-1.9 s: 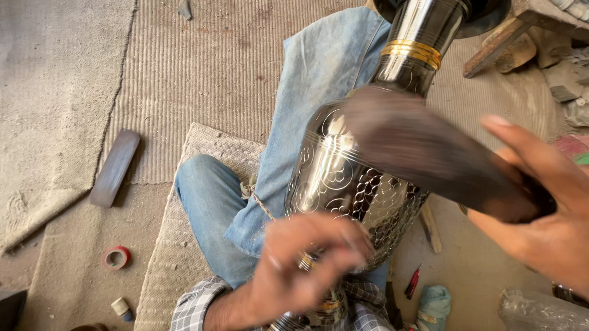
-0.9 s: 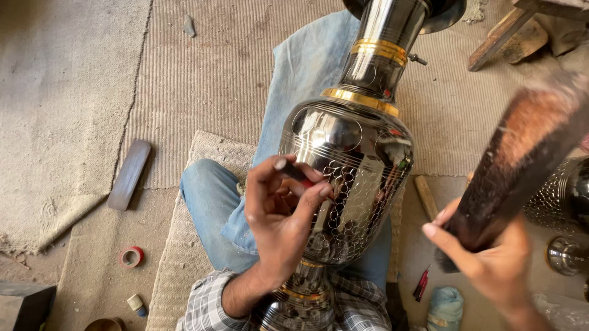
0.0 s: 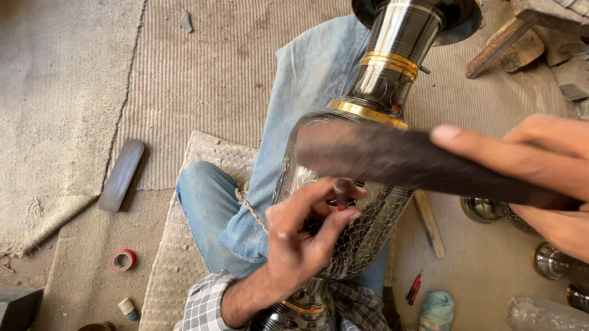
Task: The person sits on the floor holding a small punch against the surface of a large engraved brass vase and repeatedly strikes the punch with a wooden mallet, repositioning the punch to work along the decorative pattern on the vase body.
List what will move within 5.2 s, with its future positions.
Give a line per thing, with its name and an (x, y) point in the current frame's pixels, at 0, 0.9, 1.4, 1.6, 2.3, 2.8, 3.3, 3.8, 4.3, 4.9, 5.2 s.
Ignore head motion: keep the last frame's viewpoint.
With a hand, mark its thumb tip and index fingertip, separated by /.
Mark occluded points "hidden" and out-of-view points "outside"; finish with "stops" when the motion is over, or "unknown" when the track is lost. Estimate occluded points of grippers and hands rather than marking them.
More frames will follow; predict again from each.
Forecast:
dark wooden mallet: (428, 165) (485, 173) (529, 249) (526, 257) (516, 266) (548, 131) (418, 166) (413, 160) (449, 193) (477, 167) (439, 165)
small metal punch with red band: (341, 196) (366, 200) (398, 230) (405, 244) (379, 204) (358, 192) (325, 199) (322, 200) (354, 207) (359, 205) (335, 206)
left hand: (351, 211)/(341, 185) (364, 218)/(371, 180) (371, 239)/(412, 213) (357, 241)/(424, 229) (377, 219)/(406, 188) (358, 212)/(360, 175) (338, 210)/(321, 178) (341, 212)/(317, 186) (360, 214)/(367, 180) (355, 223)/(365, 188) (341, 218)/(336, 188)
right hand: (487, 192)/(453, 135) (509, 219)/(519, 155) (490, 267)/(492, 267) (483, 270)/(485, 265) (467, 271)/(492, 259) (502, 213)/(506, 194) (506, 191)/(448, 141) (495, 201)/(440, 144) (504, 221)/(493, 166) (507, 221)/(508, 162) (487, 196)/(474, 137)

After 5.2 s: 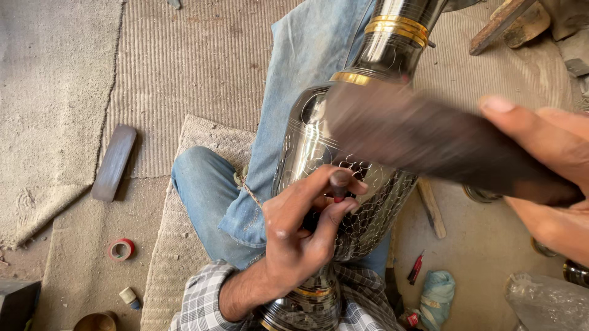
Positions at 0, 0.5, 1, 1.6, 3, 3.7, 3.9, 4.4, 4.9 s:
dark wooden mallet: (446, 143) (434, 151) (516, 151) (505, 264) (417, 265) (446, 205) (511, 191) (429, 149) (460, 128)
small metal punch with red band: (340, 187) (327, 181) (382, 192) (408, 243) (218, 206) (288, 174) (307, 164) (320, 177) (345, 181)
left hand: (346, 199)/(340, 168) (345, 199)/(325, 166) (372, 210)/(391, 177) (367, 236)/(426, 233) (232, 212)/(215, 185) (307, 192)/(287, 156) (325, 182)/(304, 142) (337, 192)/(315, 161) (352, 198)/(348, 160)
right hand: (495, 173)/(486, 111) (511, 175)/(465, 111) (507, 215)/(508, 192) (462, 266)/(479, 265) (350, 230)/(387, 220) (386, 235)/(396, 230) (434, 233)/(456, 210) (482, 196)/(489, 125) (505, 192)/(478, 130)

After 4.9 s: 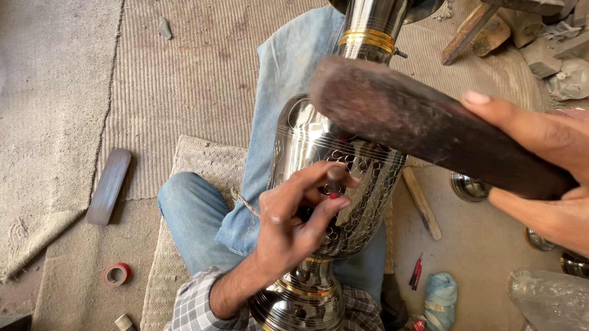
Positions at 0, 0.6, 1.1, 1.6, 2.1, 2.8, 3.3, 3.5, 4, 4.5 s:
dark wooden mallet: (437, 127) (506, 221) (484, 251) (493, 231) (484, 172) (401, 167) (487, 145) (533, 176) (496, 243) (526, 313)
small metal punch with red band: (335, 183) (392, 210) (393, 235) (367, 184) (370, 191) (318, 201) (353, 193) (375, 202) (395, 231) (394, 263)
left hand: (343, 199)/(336, 162) (373, 224)/(407, 190) (367, 240)/(418, 225) (363, 210)/(390, 166) (356, 211)/(374, 173) (331, 203)/(306, 177) (353, 209)/(357, 172) (363, 218)/(380, 183) (365, 233)/(415, 215) (364, 259)/(423, 260)
right hand: (486, 183)/(453, 127) (478, 253)/(509, 216) (463, 269)/(487, 262) (459, 255)/(506, 221) (494, 223)/(513, 183) (490, 185)/(420, 116) (517, 201)/(496, 142) (522, 236)/(530, 180) (482, 267)/(506, 249) (469, 276)/(491, 285)

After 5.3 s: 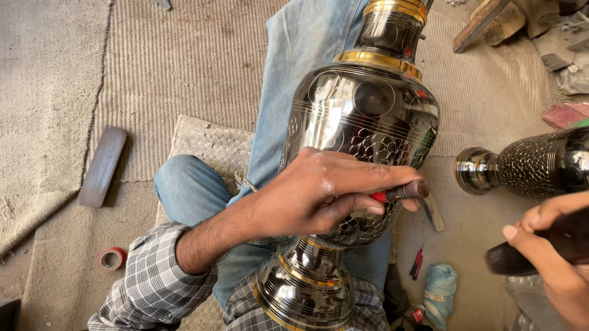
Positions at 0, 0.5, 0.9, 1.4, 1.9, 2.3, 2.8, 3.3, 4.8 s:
dark wooden mallet: (548, 244) (469, 163) (438, 145) (481, 193) (551, 262) (546, 310) (566, 223) (510, 115) (429, 181)
small metal punch with red band: (400, 192) (359, 180) (326, 179) (375, 195) (410, 231) (407, 259) (378, 187) (345, 183) hidden
left hand: (379, 207)/(416, 172) (359, 191)/(364, 154) (344, 190)/(326, 157) (368, 210)/(387, 170) (359, 221)/(426, 213) (379, 253)/(429, 252) (367, 205)/(385, 165) (353, 197)/(353, 164) (347, 205)/(337, 191)
right hand: (500, 227)/(525, 223) (523, 192)/(516, 130) (539, 165)/(467, 121) (524, 218)/(524, 189) (502, 261)/(526, 234) (475, 269)/(512, 261) (514, 218)/(529, 217) (539, 186)/(530, 134) (523, 175)/(483, 128)

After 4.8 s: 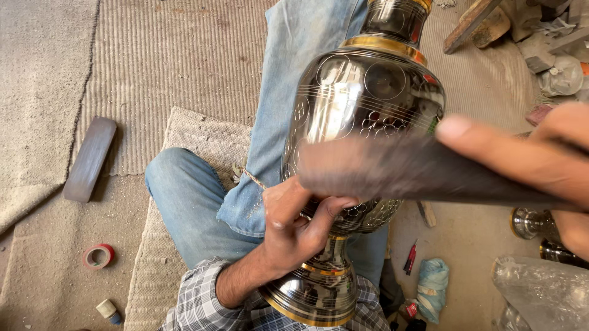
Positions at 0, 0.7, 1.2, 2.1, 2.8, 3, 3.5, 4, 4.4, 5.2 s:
dark wooden mallet: (428, 172) (447, 175) (472, 229) (430, 255) (490, 303) (474, 290) (496, 221) (440, 150) (422, 176) (415, 263)
small metal punch with red band: hidden (352, 195) (399, 221) (410, 213) (399, 250) (400, 248) (338, 169) (313, 186) (334, 206) (381, 250)
left hand: (349, 195)/(339, 180) (358, 204)/(372, 174) (368, 222)/(407, 207) (394, 239)/(433, 206) (372, 248)/(423, 253) (374, 250)/(422, 250) (350, 190)/(352, 153) (331, 196)/(313, 173) (341, 206)/(339, 195) (355, 238)/(394, 251)
right hand: (519, 166)/(482, 118) (527, 197)/(492, 155) (487, 247)/(489, 231) (372, 247)/(395, 242) (439, 278)/(444, 284) (438, 272)/(449, 279) (441, 245)/(501, 225) (511, 161)/(453, 178) (464, 222)/(474, 199) (419, 259)/(433, 259)

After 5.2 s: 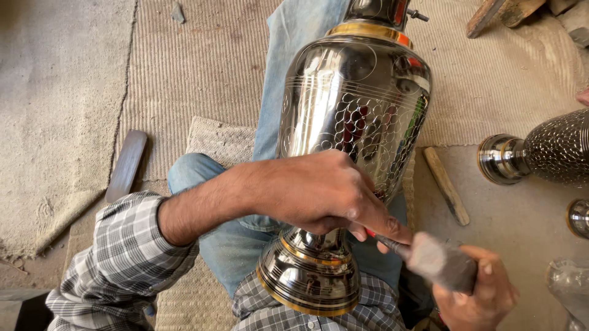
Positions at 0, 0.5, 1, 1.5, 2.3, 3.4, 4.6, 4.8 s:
dark wooden mallet: (444, 264) (519, 308) (494, 241) (439, 180) (458, 231) (475, 266) (552, 241) (544, 180)
small metal punch with red band: (388, 243) (405, 245) (404, 222) (327, 187) (389, 212) (418, 217) (389, 205) (381, 206)
left hand: (362, 231)/(401, 243) (372, 245)/(428, 243) (345, 208)/(414, 202) (340, 193)/(326, 173) (367, 214)/(410, 196) (392, 230)/(448, 221) (353, 216)/(395, 190) (353, 213)/(378, 192)
right hand: (448, 259)/(464, 259) (464, 270)/(495, 276) (476, 251)/(494, 246) (499, 220)/(511, 178) (493, 256)/(514, 231) (432, 266)/(466, 254) (473, 236)/(510, 208) (485, 229)/(513, 177)

